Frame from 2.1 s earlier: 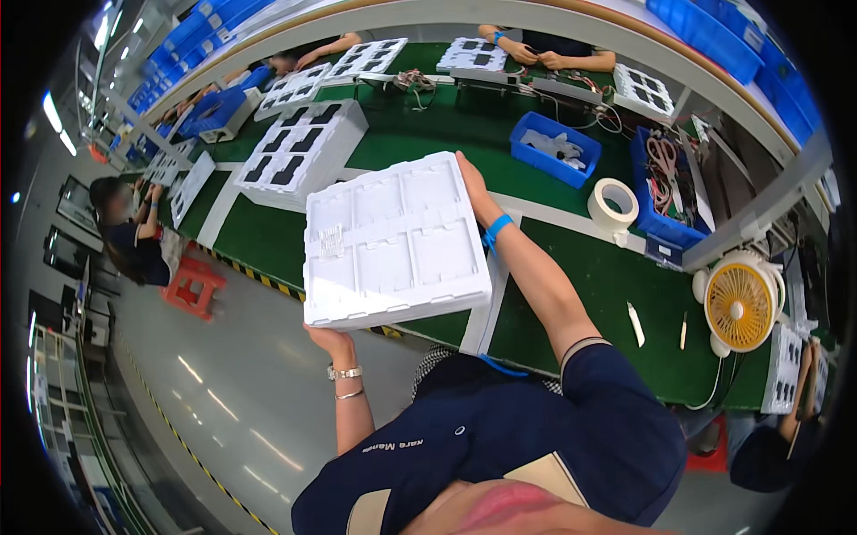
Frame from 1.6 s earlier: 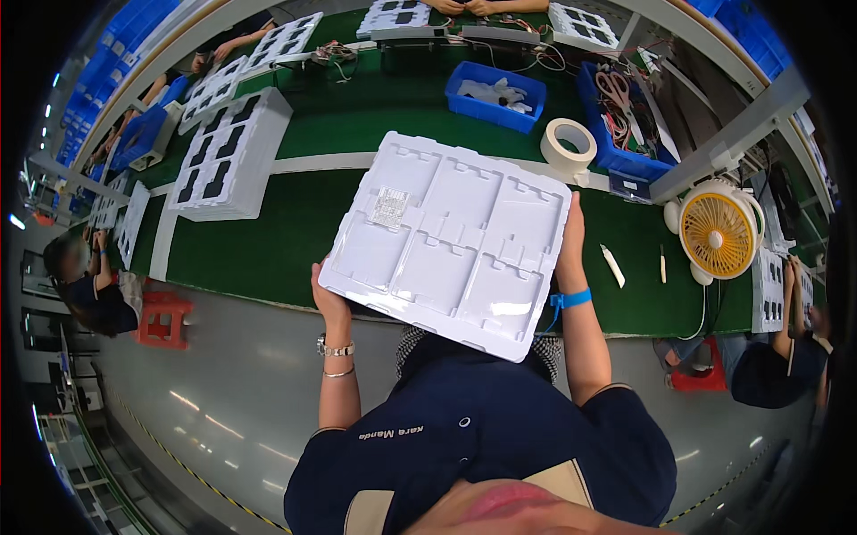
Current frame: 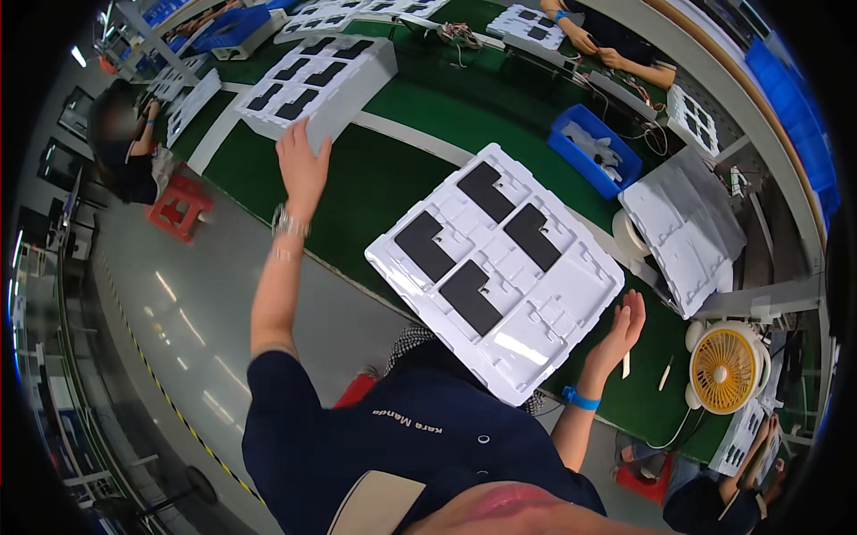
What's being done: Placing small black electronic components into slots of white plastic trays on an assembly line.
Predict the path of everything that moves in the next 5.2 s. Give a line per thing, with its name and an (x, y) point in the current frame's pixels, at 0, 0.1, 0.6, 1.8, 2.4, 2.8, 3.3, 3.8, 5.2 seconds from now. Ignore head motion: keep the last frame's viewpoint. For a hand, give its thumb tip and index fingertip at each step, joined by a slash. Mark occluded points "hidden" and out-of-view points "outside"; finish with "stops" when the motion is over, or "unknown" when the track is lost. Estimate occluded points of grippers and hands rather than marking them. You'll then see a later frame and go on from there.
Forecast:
white tray with four black components: (493, 272) (493, 272) (493, 272) (511, 270) stops
tall stack of white component trays: (319, 87) (315, 87) (318, 93) (333, 155) stops
black L-shaped component: (485, 193) (485, 193) (485, 193) (485, 193) (477, 201) (493, 229) (533, 292) (534, 300) (529, 277)
left hand: (333, 150)/(312, 132) (325, 116)/(305, 103) (327, 124)/(304, 120) (393, 279)/(395, 248) (460, 203)/(463, 168) (487, 227)/(484, 215) (533, 267)/(540, 269) (538, 274)/(539, 279) (535, 281)/(524, 267)
right hand: (628, 311)/(638, 297) (625, 305)/(632, 289) (619, 291)/(629, 274) (587, 315)/(612, 284) (557, 302)/(563, 272) (558, 247)/(557, 233) (542, 286)/(542, 287) (540, 290)/(541, 296) (544, 282)/(543, 280)

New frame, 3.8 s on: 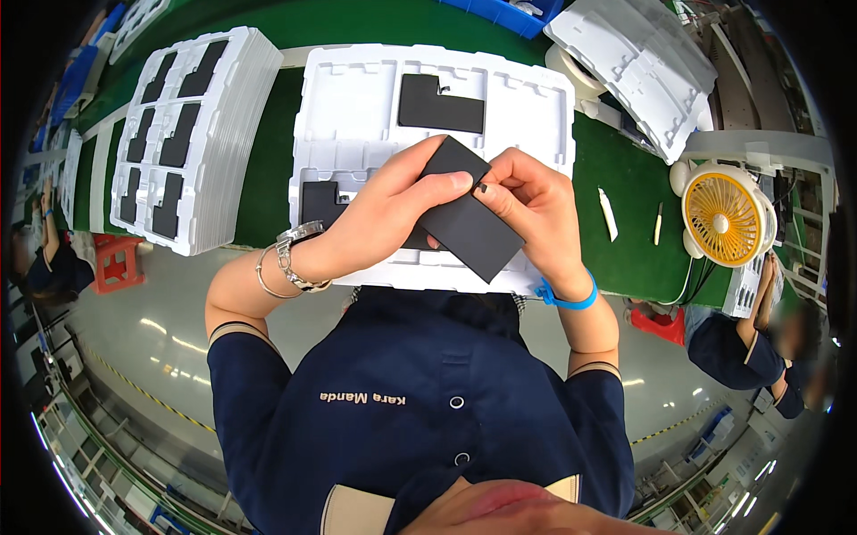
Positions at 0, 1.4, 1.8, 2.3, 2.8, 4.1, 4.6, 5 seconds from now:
black L-shaped component: (465, 214) (449, 181) (445, 179) (444, 176) (346, 93) (343, 105) stops
black L-shaped component: (438, 107) (438, 107) (438, 107) (438, 107) (439, 104) (419, 150) (419, 150) (431, 158)
left hand: (459, 171)/(467, 172) (460, 179)/(441, 164) (451, 170)/(437, 154) (435, 158)/(429, 155) (327, 82)/(319, 62) (433, 152)/(415, 136) (428, 153)/(410, 141) (434, 147)/(425, 138)
right hand: (472, 190)/(478, 194) (475, 175)/(472, 172) (468, 169)/(469, 169) (466, 151)/(453, 153) (478, 114)/(483, 93) (451, 146)/(449, 141) (441, 143)/(439, 139) (469, 138)/(458, 132)

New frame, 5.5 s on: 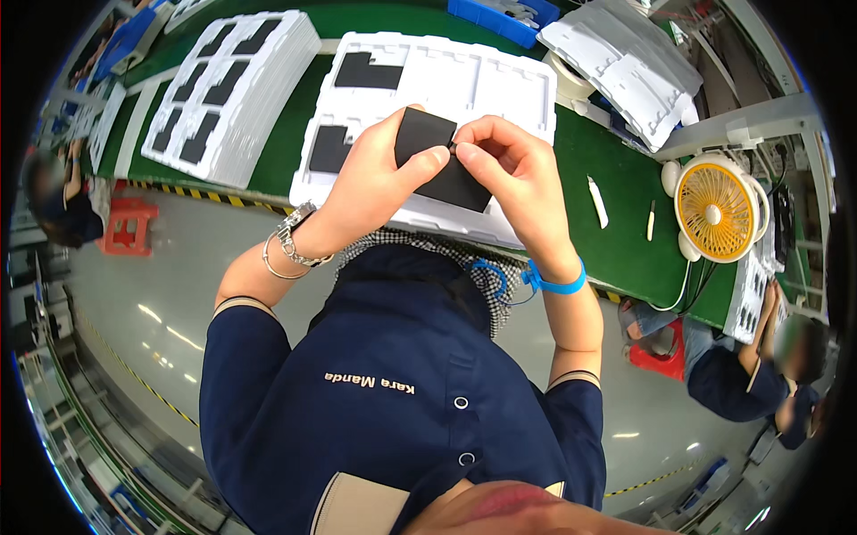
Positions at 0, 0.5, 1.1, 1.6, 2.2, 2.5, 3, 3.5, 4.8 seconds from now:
black L-shaped component: (442, 160) (414, 197) (459, 84) (436, 76) (427, 76) (400, 67) stops
black L-shaped component: (331, 150) (331, 150) (346, 157) (343, 147) (359, 153) (364, 144) (371, 148) (371, 147) (317, 134)
black L-shaped component: (408, 148) (408, 148) (408, 148) (408, 148) (408, 148) (408, 148) (408, 148) hidden (362, 158)
left hand: (444, 156)/(433, 146) (420, 187)/(417, 169) (337, 170)/(329, 126) (338, 143)/(335, 138) (360, 140)/(369, 138) (379, 148)/(374, 141) (385, 154)/(377, 146) (384, 151)/(378, 143) (380, 156)/(371, 158)
right hand: (459, 152)/(457, 151) (434, 181)/(435, 181) (486, 89)/(492, 86) (474, 106)/(478, 77) (454, 98)/(463, 79) (397, 150)/(400, 133) (399, 153)/(403, 142) (392, 150)/(397, 146) (395, 160)/(400, 152)

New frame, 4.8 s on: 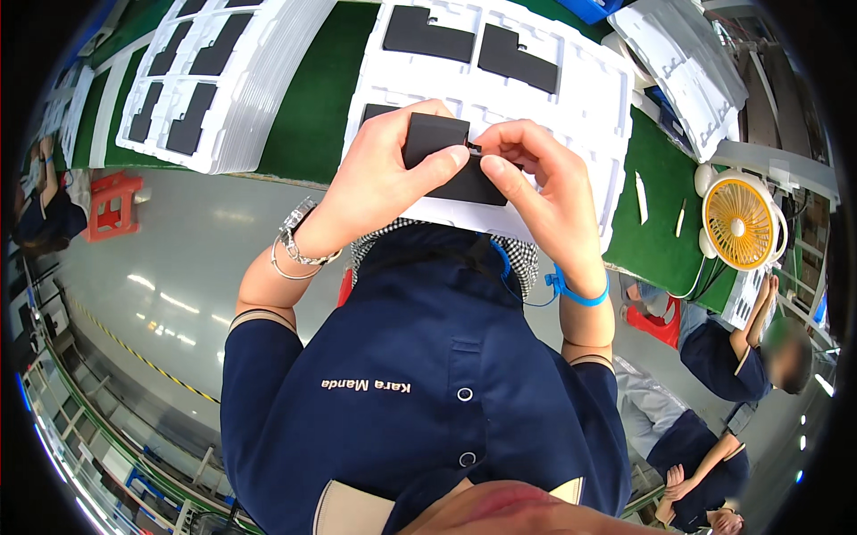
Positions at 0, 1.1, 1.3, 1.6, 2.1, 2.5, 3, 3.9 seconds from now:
white tray with four black components: (494, 107) (494, 107) (494, 107) (494, 107) (494, 107) (494, 107) (494, 107) (497, 84)
black L-shaped component: (450, 163) (457, 166) (458, 167) (462, 168) (460, 167) (511, 154) (501, 153) outside
left hand: (463, 156)/(445, 152) (467, 167)/(444, 153) (469, 167)/(444, 159) (466, 167)/(444, 159) (468, 167)/(443, 157) (387, 127)/(370, 81) (365, 135)/(354, 105) (365, 171)/(357, 74)
right hand: (482, 164)/(485, 151) (480, 163)/(481, 157) (479, 165)/(476, 157) (482, 164)/(478, 160) (485, 164)/(481, 159) (539, 181)/(541, 157) (533, 182)/(543, 161) (583, 189)/(586, 171)

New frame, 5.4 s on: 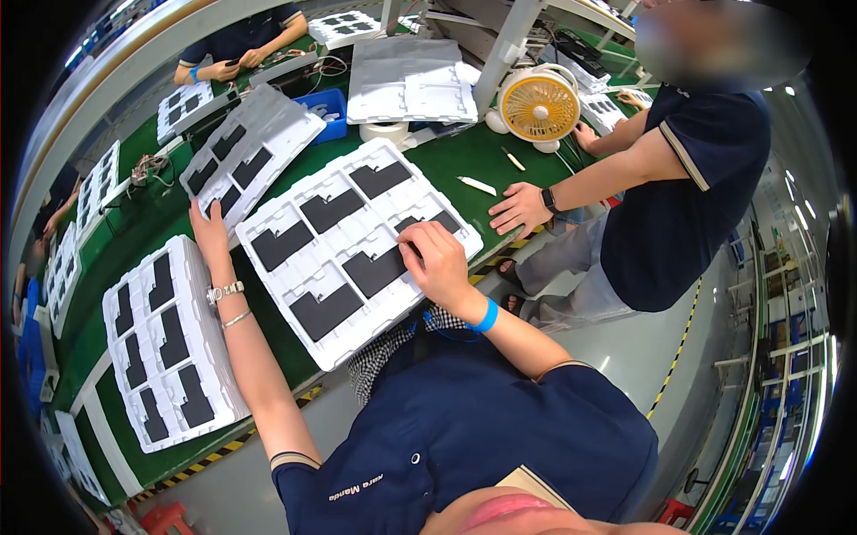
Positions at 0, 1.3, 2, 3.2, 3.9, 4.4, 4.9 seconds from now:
left hand: (216, 195)/(196, 194) (280, 235)/(272, 219) (293, 227)/(287, 227) unknown
right hand: (409, 246)/(410, 241) (373, 241)/(372, 230) (314, 224)/(313, 220) unknown

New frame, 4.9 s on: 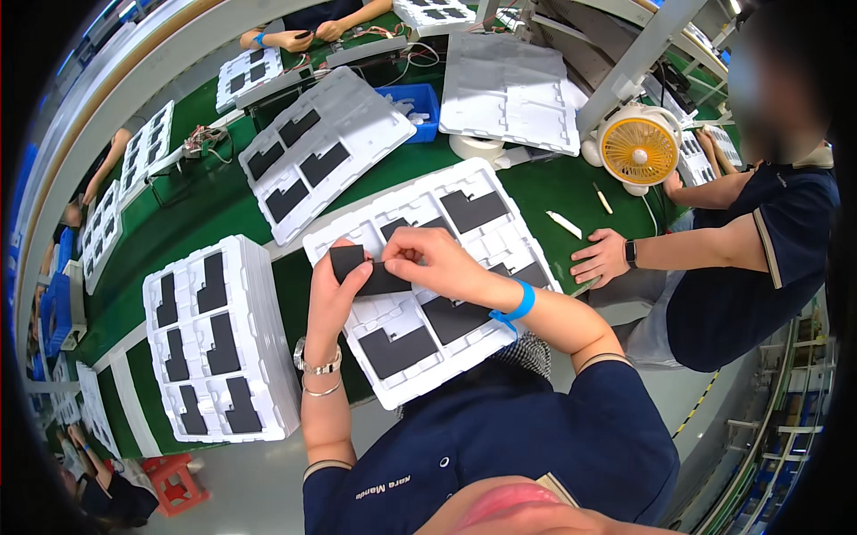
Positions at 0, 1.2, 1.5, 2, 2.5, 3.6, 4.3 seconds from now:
black L-shaped component: (366, 272) (373, 285) (373, 305) (380, 309) (377, 309) (381, 305) (349, 271)
left hand: (369, 264)/(363, 263) (375, 278)/(362, 279) (377, 301)/(363, 303) (386, 304)/(371, 309) (384, 302)/(369, 306) (383, 298)/(372, 304) (340, 269)/(330, 266)
right hand: (390, 265)/(392, 264) (387, 279)/(380, 268) (396, 296)/(387, 286) (395, 293)/(397, 289) (392, 293)/(394, 290) (391, 290)/(389, 292) (437, 220)/(438, 205)

